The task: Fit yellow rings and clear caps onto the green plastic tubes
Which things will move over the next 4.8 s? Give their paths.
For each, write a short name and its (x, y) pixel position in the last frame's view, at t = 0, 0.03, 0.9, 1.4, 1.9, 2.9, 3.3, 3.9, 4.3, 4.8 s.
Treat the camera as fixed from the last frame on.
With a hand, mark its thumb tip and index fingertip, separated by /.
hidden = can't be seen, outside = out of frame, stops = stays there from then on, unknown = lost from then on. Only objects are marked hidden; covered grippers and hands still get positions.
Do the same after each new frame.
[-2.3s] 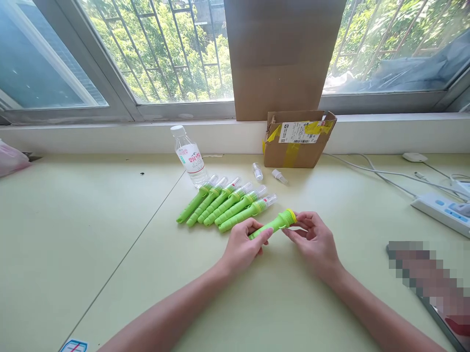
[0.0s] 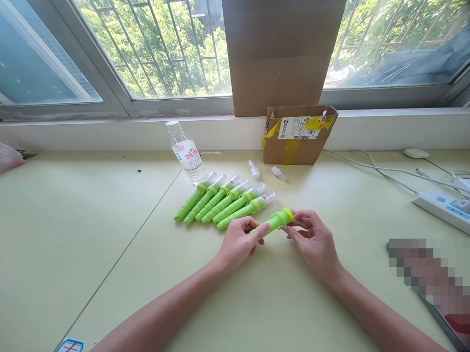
left hand: (271, 226)/(262, 236) (272, 226)/(262, 236) (272, 229)/(259, 234) (272, 226)/(260, 234) (271, 233)/(260, 232) (276, 234)/(262, 233) (275, 234)/(266, 235) (273, 229)/(269, 238) (271, 225)/(269, 239) (277, 235)/(266, 234)

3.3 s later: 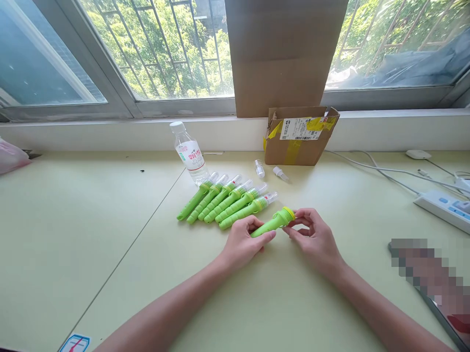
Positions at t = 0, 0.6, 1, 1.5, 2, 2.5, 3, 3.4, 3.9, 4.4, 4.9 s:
left hand: (277, 233)/(267, 234) (275, 228)/(270, 237) (273, 224)/(271, 238) (278, 235)/(267, 234) (275, 229)/(271, 247) (278, 236)/(267, 235) (276, 232)/(274, 237) (277, 231)/(275, 244) (281, 237)/(270, 231) (278, 232)/(275, 238) (275, 228)/(273, 245)

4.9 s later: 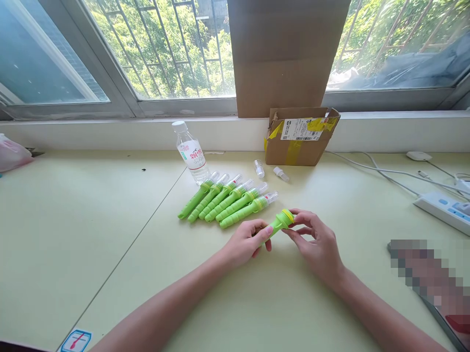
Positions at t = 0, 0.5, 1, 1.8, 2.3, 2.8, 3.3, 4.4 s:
left hand: (276, 227)/(273, 244) (274, 225)/(275, 239) (280, 235)/(269, 237) (278, 229)/(274, 244) (284, 238)/(273, 239) (281, 231)/(276, 245) stops

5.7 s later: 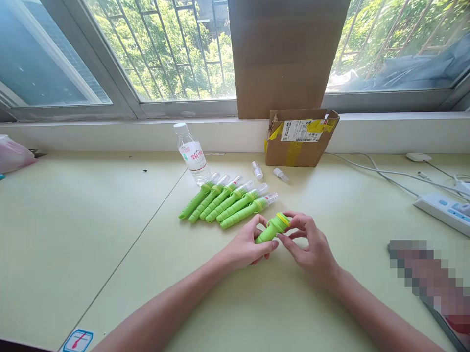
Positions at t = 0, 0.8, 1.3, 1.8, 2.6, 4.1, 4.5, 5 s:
left hand: (281, 241)/(270, 232) (282, 237)/(275, 237) (281, 236)/(281, 243) (282, 240)/(270, 233) (279, 232)/(272, 237) (279, 230)/(275, 236) (282, 239)/(272, 238) (282, 239)/(269, 238)
right hand: (281, 236)/(289, 229) (287, 239)/(290, 226) (290, 231)/(293, 228) (286, 232)/(291, 230) (287, 232)/(291, 228) (284, 235)/(289, 228) (286, 233)/(287, 231) (287, 232)/(288, 230)

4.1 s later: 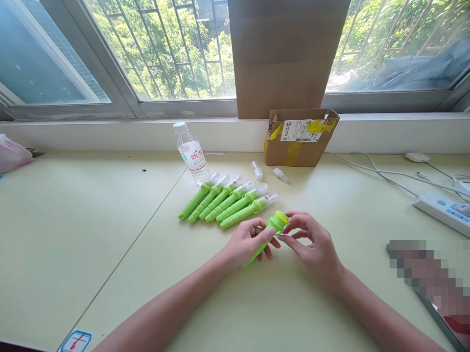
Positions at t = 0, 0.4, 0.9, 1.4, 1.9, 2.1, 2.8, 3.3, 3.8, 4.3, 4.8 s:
left hand: (279, 229)/(275, 236) (282, 239)/(272, 238) (282, 239)/(269, 238) (278, 229)/(280, 243) (273, 225)/(279, 243) (274, 225)/(279, 246) (271, 220)/(266, 251) (282, 237)/(269, 240) (279, 234)/(269, 240) (277, 230)/(273, 242) (280, 232)/(275, 243)

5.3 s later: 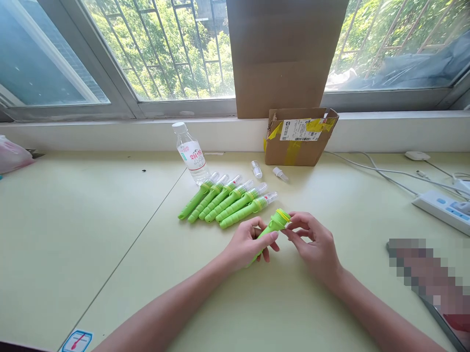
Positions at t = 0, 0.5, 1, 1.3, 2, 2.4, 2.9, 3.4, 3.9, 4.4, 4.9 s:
left hand: (280, 233)/(269, 237) (274, 226)/(276, 236) (281, 237)/(268, 236) (279, 233)/(273, 238) (282, 236)/(273, 237) (280, 235)/(267, 234) (278, 232)/(273, 240) (276, 230)/(277, 240) (274, 227)/(278, 241) (272, 225)/(279, 242) (286, 246)/(269, 240)

